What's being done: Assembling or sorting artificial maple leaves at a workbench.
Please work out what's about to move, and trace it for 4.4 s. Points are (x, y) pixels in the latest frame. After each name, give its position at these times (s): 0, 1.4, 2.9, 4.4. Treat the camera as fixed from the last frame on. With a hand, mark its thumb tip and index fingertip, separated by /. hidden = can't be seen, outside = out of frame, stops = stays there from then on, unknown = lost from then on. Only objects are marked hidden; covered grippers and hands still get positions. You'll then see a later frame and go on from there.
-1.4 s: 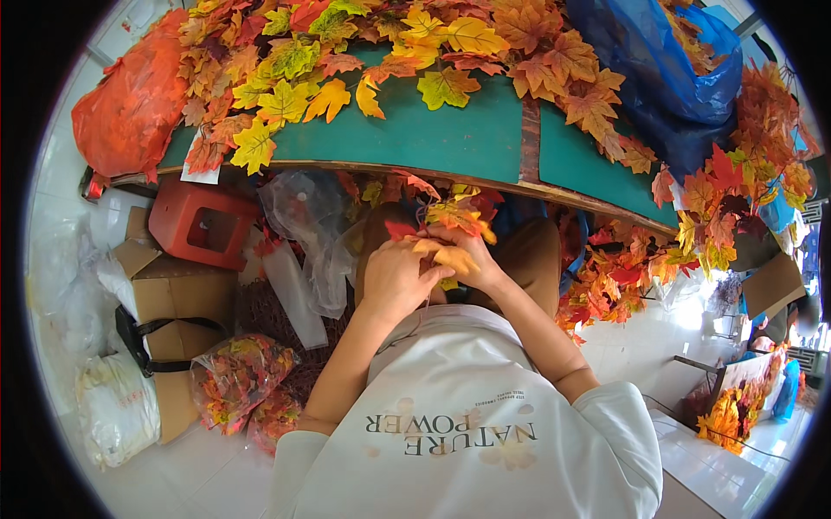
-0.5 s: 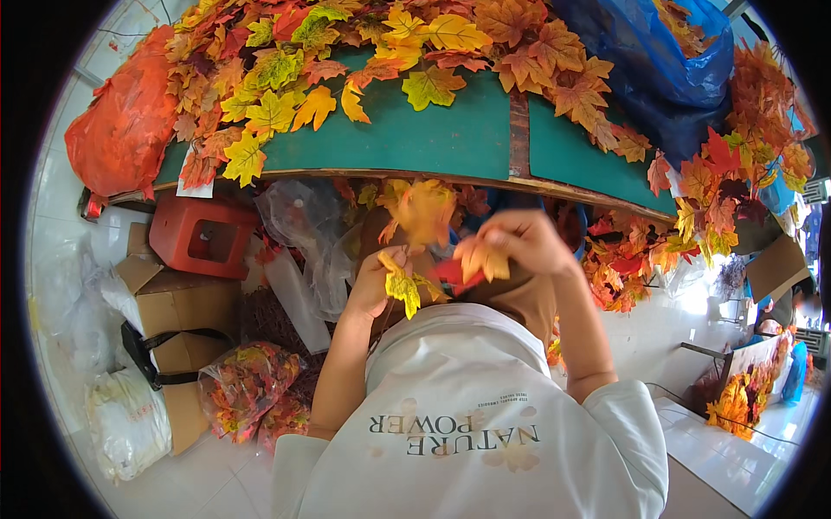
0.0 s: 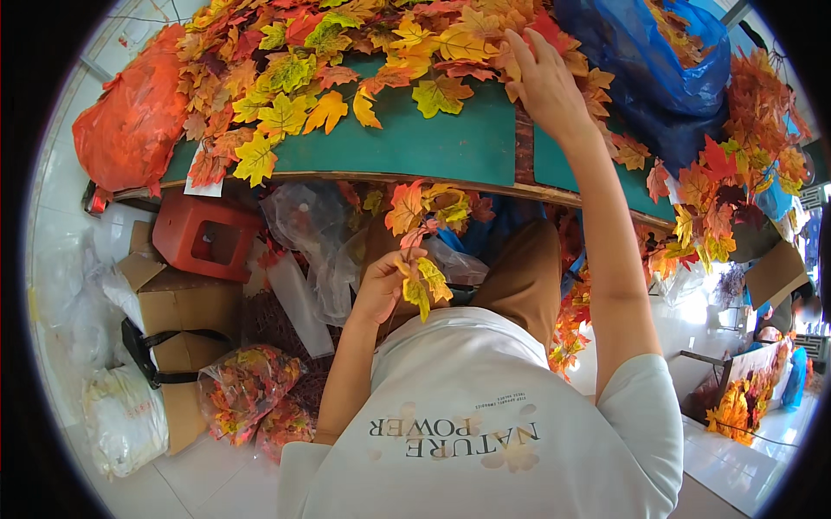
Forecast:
maple leaf garland on brown stem: (422, 218) (393, 222) (402, 223) (431, 214)
yellow-green leaf pair: (423, 285) (395, 272) (477, 147) (477, 147)
red and maroon leaf pair: hidden (543, 61) (655, 66) (485, 220)
left hand: (412, 267)/(420, 252) (402, 261)/(400, 250) (384, 266)/(385, 260) (444, 263)/(426, 233)
right hand: (520, 65)/(514, 43) (428, 278)/(417, 249) (670, 100)/(667, 92) (481, 238)/(478, 231)

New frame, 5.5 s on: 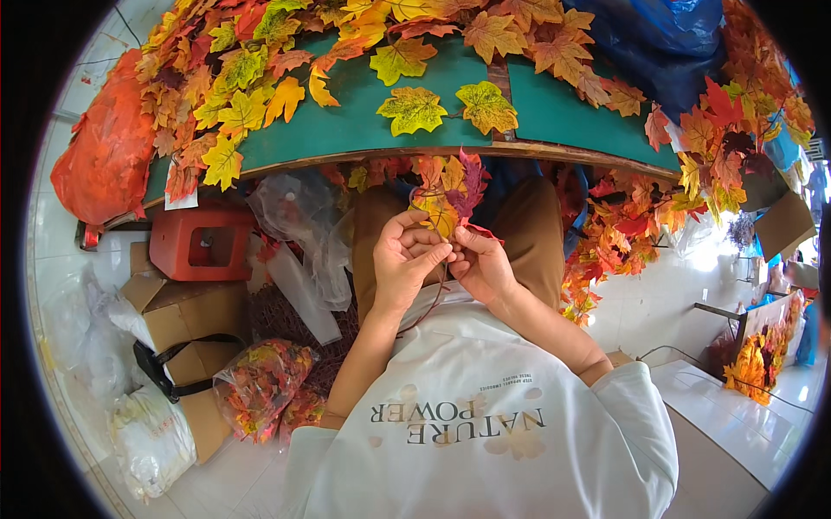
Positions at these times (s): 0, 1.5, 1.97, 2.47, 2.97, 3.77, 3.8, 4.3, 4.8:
maple leaf garland on brown stem: (438, 197) (442, 197) (414, 188) (421, 201) (401, 213) (416, 200) stops
red and maroon leaf pair: (473, 205) (458, 212) (442, 192) (417, 219) hidden hidden hidden hidden hidden
left hand: (446, 246)/(428, 213) (439, 238)/(421, 209) (418, 229)/(402, 214) (408, 267)/(411, 259) (394, 267)/(394, 264) (404, 249)/(408, 249) (403, 249)/(407, 249) stops
right hand: (462, 225)/(457, 230) (459, 232)/(452, 228) (430, 264)/(426, 263) (430, 254)/(434, 246) (440, 128)/(453, 99) (546, 15)/outside (538, 8)/outside (525, 7)/outside (513, 33)/(501, 19)

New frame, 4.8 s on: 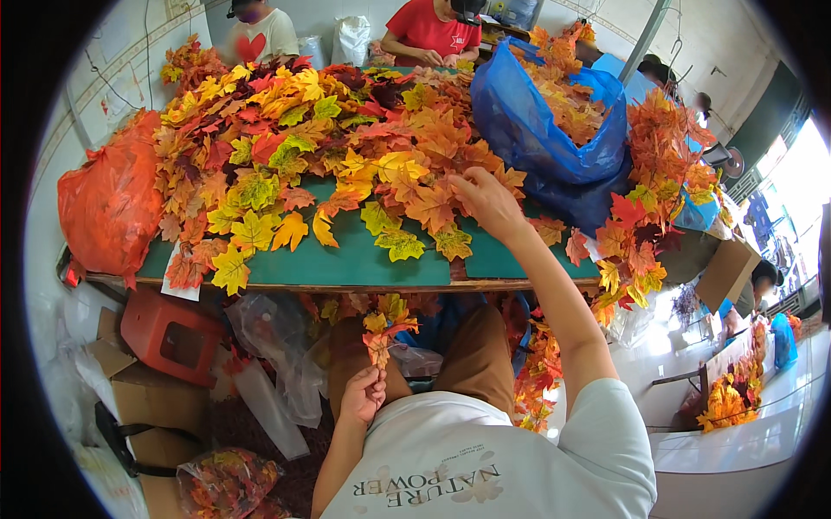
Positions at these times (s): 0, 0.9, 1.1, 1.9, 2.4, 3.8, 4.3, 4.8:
maple leaf garland on brown stem: (384, 328) (390, 305) (389, 313) (395, 312) (397, 309) (384, 323) stops
orange leaf pair: (467, 188) (469, 257) (429, 308) (409, 314) (411, 319) (371, 329) (378, 334) (379, 332)
left hand: (374, 370)/(378, 368) (390, 339)/(388, 325) (397, 343)/(393, 329) (403, 345)/(399, 330) (404, 342)/(400, 328) (355, 360)/(365, 354) (359, 363)/(366, 357) (362, 359)/(370, 349)
right hand: (467, 195)/(460, 184) (466, 271)/(469, 270) (417, 320)/(418, 308) (413, 331)/(411, 325) (412, 335)/(410, 329) (566, 239)/(568, 224) (483, 212)/(472, 193) (473, 203)/(469, 196)

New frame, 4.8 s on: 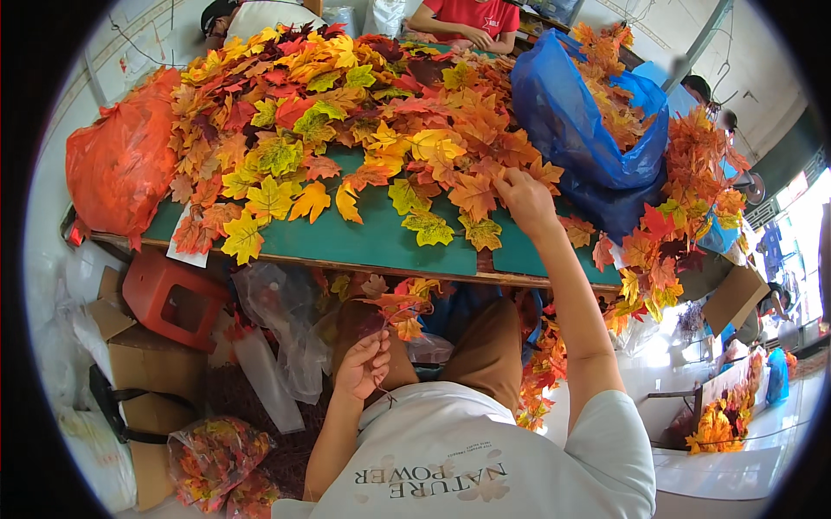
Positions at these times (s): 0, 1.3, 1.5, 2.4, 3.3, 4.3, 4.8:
maple leaf garland on brown stem: (400, 309) (409, 299) (409, 300) (418, 302) (371, 290) (356, 297) (371, 294)
yellow-green leaf pair: (454, 230) (485, 299) (461, 300) (459, 311) (380, 281) (365, 294) (384, 289)
left hand: (375, 342)/(385, 333) (432, 335)/(431, 319) (435, 336)/(432, 320) (438, 336)/(434, 323) (375, 303)/(377, 300) (379, 340)/(382, 338) (380, 341)/(384, 336)
right hand: (509, 193)/(506, 186) (473, 311)/(474, 300) (456, 320)/(453, 312) (451, 327)/(449, 318) (416, 360)/(400, 358) (419, 235)/(416, 226) (380, 175)/(368, 160)

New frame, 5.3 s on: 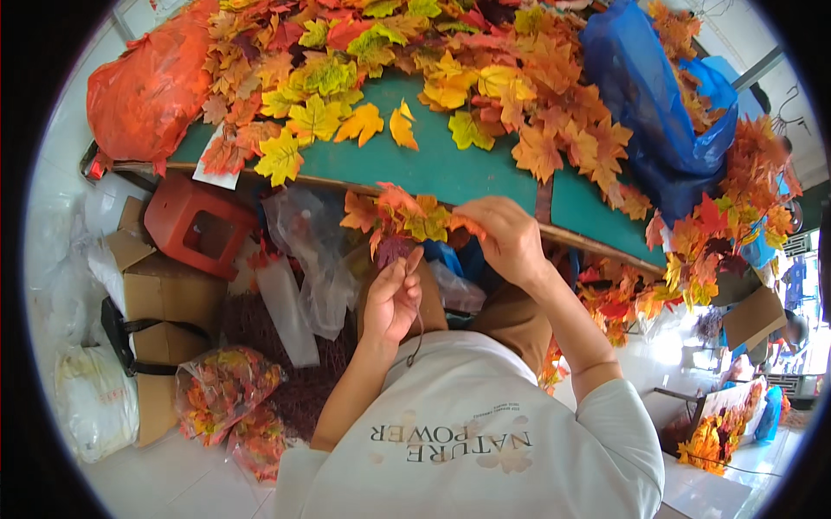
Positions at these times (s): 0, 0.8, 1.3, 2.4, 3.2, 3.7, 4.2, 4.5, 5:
maple leaf garland on brown stem: (395, 223) (449, 237) (451, 240) (449, 240) (453, 254) (446, 249) (446, 248) (448, 249) (440, 256)
yellow-green leaf pair: (425, 218) (475, 232) (485, 236) (477, 238) hidden hidden hidden hidden hidden
salmon and orange leaf pair: (435, 214) (474, 268) (487, 261) (474, 265) (449, 249) (448, 245) (448, 244) (449, 246) (440, 253)
tan and peach leaf pair: hidden hidden hidden hidden hidden hidden (609, 208) (622, 216) (685, 166)
left hand: (396, 266)/(405, 257) (451, 281)/(458, 276) (467, 288)/(467, 268) (456, 280)/(456, 271) (451, 287)/(460, 282) (444, 280)/(453, 275) (444, 280)/(453, 276) (449, 287)/(461, 274) (462, 289)/(463, 264)
right hand: (477, 219)/(467, 209) (475, 278)/(480, 262) (486, 270)/(484, 266) (467, 283)/(466, 276) (475, 294)/(471, 306) (609, 180)/(610, 173) (602, 193)/(599, 186) (620, 199)/(614, 189) (688, 192)/(691, 182)

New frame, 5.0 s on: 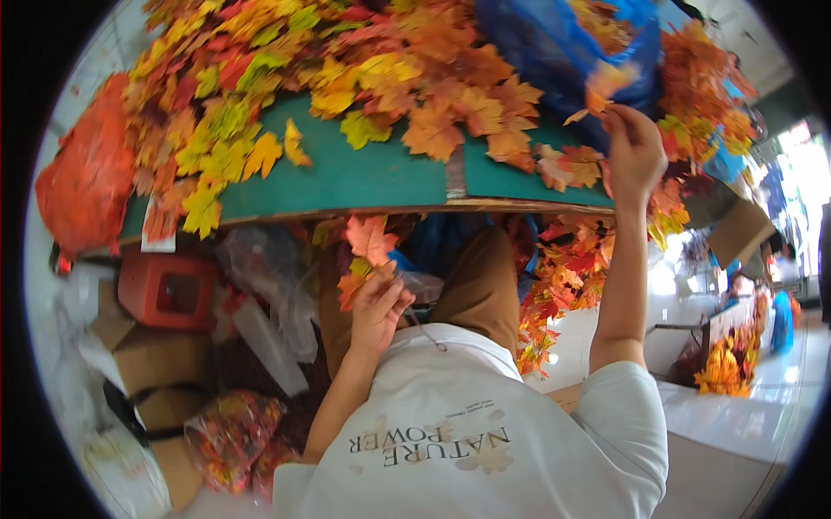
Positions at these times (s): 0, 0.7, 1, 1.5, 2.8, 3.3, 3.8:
maple leaf garland on brown stem: (365, 259) (343, 266) (346, 264) (348, 263) (353, 261) stops
salmon and orange leaf pair: (364, 257) (342, 273) (344, 271) (347, 269) stops
tan and peach leaf pair: (600, 91) (412, 261) (403, 262) (409, 259) stops
right hand: (612, 119)/(612, 107) (413, 265)/(410, 260) (407, 268)/(403, 265) (412, 268)/(406, 269) (413, 273)/(405, 275) stops

